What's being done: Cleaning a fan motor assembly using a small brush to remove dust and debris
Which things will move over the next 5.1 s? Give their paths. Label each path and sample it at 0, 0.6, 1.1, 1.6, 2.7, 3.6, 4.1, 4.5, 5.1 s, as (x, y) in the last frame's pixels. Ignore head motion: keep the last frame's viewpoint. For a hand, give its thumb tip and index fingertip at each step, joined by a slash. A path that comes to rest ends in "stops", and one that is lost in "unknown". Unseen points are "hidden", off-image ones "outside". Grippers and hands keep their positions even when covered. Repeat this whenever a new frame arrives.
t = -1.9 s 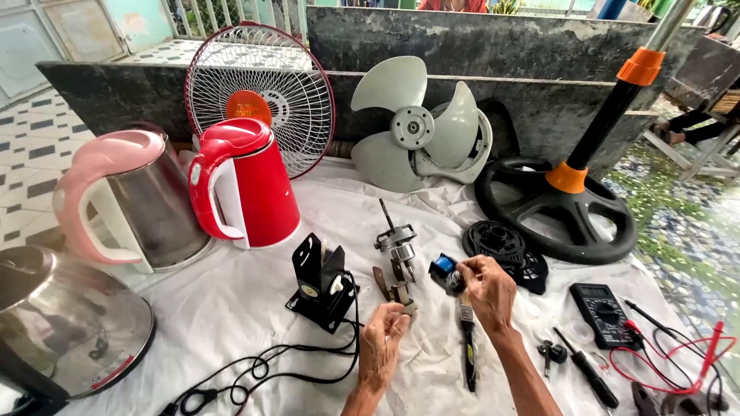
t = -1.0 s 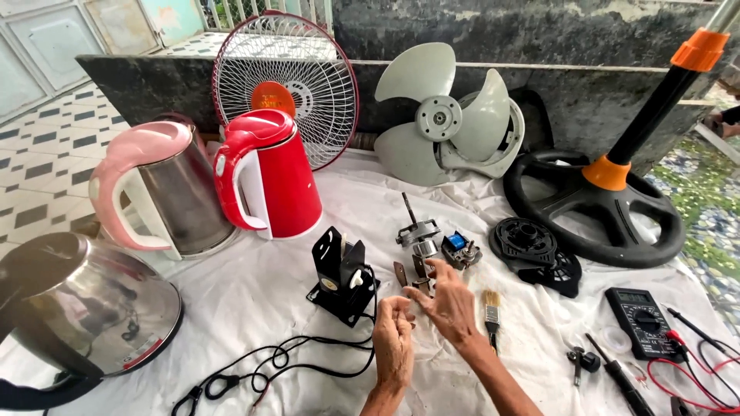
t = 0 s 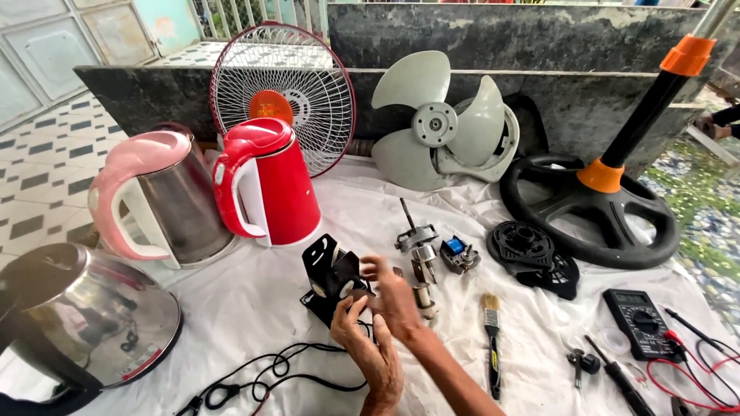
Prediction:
rusty metal fan neck bracket: (424, 297) (418, 288) (416, 287) (466, 293) (495, 300) stops
fan motor rotor with shaft and housing: (419, 242) (419, 242) (419, 242) (419, 242) (420, 241) (454, 376) stops
small paintbrush: (493, 341) (493, 341) (493, 341) (493, 341) (493, 341) (493, 341) (493, 341) (553, 356) (561, 347)
left hand: (375, 317)/(364, 300) (388, 318)/(394, 302) (387, 313)/(392, 302) (399, 315)/(407, 305) (402, 316)/(409, 306) (444, 331)/(444, 328) (447, 332)/(442, 336) (444, 333)/(447, 334) (437, 325)/(447, 328)
right hand: (360, 296)/(364, 261) (408, 297)/(430, 270) (408, 297)/(422, 274) (460, 304)/(470, 281) (413, 259)/(433, 251) (452, 404)/(469, 383) (497, 373)/(502, 359) (539, 390)/(542, 358) (558, 332)/(544, 331)

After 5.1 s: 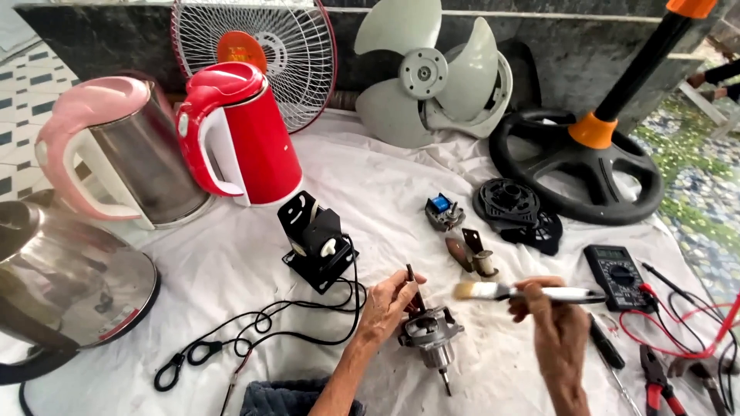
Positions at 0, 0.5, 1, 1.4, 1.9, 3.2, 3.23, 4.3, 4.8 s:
fan motor rotor with shaft and housing: (430, 333) (430, 334) (429, 331) (422, 320) (421, 317) (428, 323) stops
small paintbrush: (523, 294) (468, 284) (512, 290) (511, 304) (481, 314) (518, 294) (510, 300) (513, 297) (511, 291)
left hand: (415, 281)/(425, 283) (401, 291)/(426, 277) (424, 291)/(419, 297) (405, 277)/(399, 293) (403, 276)/(397, 292) (412, 276)/(414, 290) (412, 276)/(414, 290) (417, 281)/(422, 292) (412, 276)/(418, 289)
right hand: (533, 285)/(520, 284) (470, 276)/(464, 277) (522, 275)/(508, 285) (527, 283)/(512, 299) (475, 304)/(475, 313) (537, 282)/(519, 292) (525, 286)/(509, 294) (523, 287)/(506, 293) (528, 278)/(508, 290)

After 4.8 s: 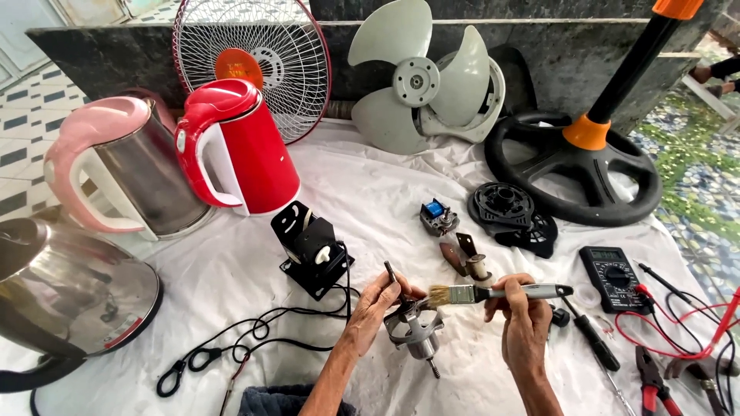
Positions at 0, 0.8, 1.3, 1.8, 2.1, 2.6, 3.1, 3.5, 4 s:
fan motor rotor with shaft and housing: (416, 328) (411, 325) (413, 327) (412, 326) (415, 326) (418, 331) (421, 319) (417, 308) (418, 308)
small paintbrush: (497, 294) (500, 303) (506, 302) (496, 299) (498, 299) (500, 299) (495, 306) (469, 318) (474, 321)
left hand: (400, 281)/(407, 293) (395, 279)/(402, 286) (396, 279)/(405, 291) (396, 279)/(409, 286) (401, 281)/(408, 289) (409, 340)/(416, 287) (415, 309)/(414, 282) (411, 294)/(401, 279) (417, 301)/(406, 283)
right hand: (513, 280)/(495, 293) (508, 293)/(495, 303) (514, 291)/(500, 298) (506, 288)/(493, 297) (513, 286)/(497, 298) (514, 286)/(499, 297) (508, 294)/(494, 301) (461, 312)/(463, 318) (463, 310)/(466, 325)

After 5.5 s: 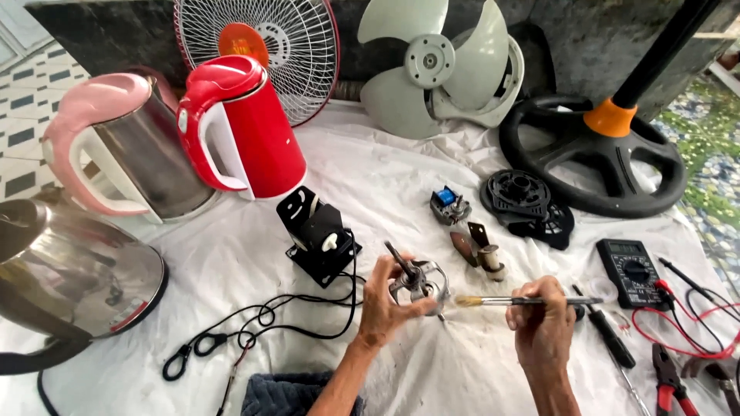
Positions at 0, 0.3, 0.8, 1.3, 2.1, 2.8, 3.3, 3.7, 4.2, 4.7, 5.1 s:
fan motor rotor with shaft and housing: (419, 285) (424, 292) (435, 293) (441, 303) (417, 287) (407, 279) (404, 272) (411, 276) (414, 281) (423, 293) (420, 292)
small paintbrush: (520, 300) (520, 298) (506, 324) (497, 320) (507, 301) (500, 303) (494, 305) (506, 304) (500, 297) (485, 298) (482, 296)
left hand: (436, 300)/(411, 261) (444, 316)/(422, 268) (457, 325)/(432, 267) (464, 333)/(439, 276) (403, 267)/(397, 259) (370, 263)/(388, 259) (366, 268)/(373, 254) (376, 270)/(386, 262) (383, 269)/(391, 260) (393, 265)/(411, 267) (386, 266)/(405, 271)
right hand: (535, 283)/(530, 300) (544, 278)/(526, 297) (500, 314)/(506, 326) (484, 309)/(485, 321) (508, 287)/(499, 305) (505, 293)/(498, 305) (496, 296)/(487, 302) (513, 292)/(506, 302) (506, 288)/(496, 295) (489, 299)/(482, 295) (480, 303)/(476, 294)

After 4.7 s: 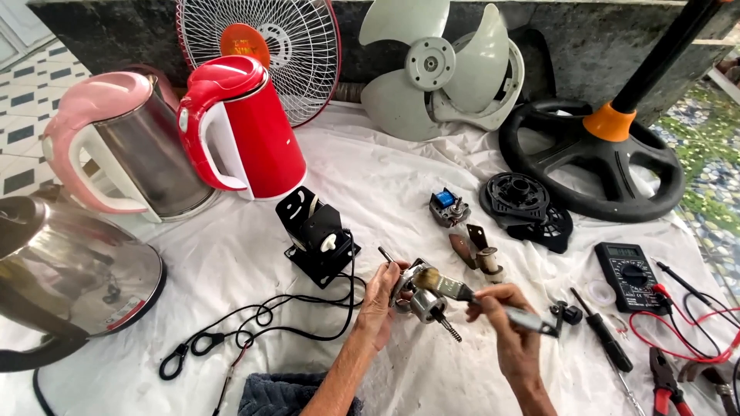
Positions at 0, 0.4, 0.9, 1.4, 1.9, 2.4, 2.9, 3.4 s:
fan motor rotor with shaft and housing: (420, 295) (417, 294) (410, 285) (411, 285) (409, 285) (412, 287) stops
small paintbrush: (481, 300) (477, 299) (472, 313) (467, 307) (469, 309) (481, 291) (491, 282) (462, 290)
left hand: (390, 267)/(407, 269) (383, 268)/(402, 273) (371, 267)/(391, 262) (373, 265)/(391, 263) (370, 266)/(388, 263) (383, 263)/(392, 271) (394, 266)/(393, 266) (400, 269)/(393, 264)
right hand: (485, 302)/(478, 298) (476, 306)/(472, 297) (459, 300)/(452, 311) (463, 308)/(461, 304) (461, 309)/(456, 305) (499, 298)/(481, 289) (498, 290)/(486, 281) (456, 299)/(452, 285)

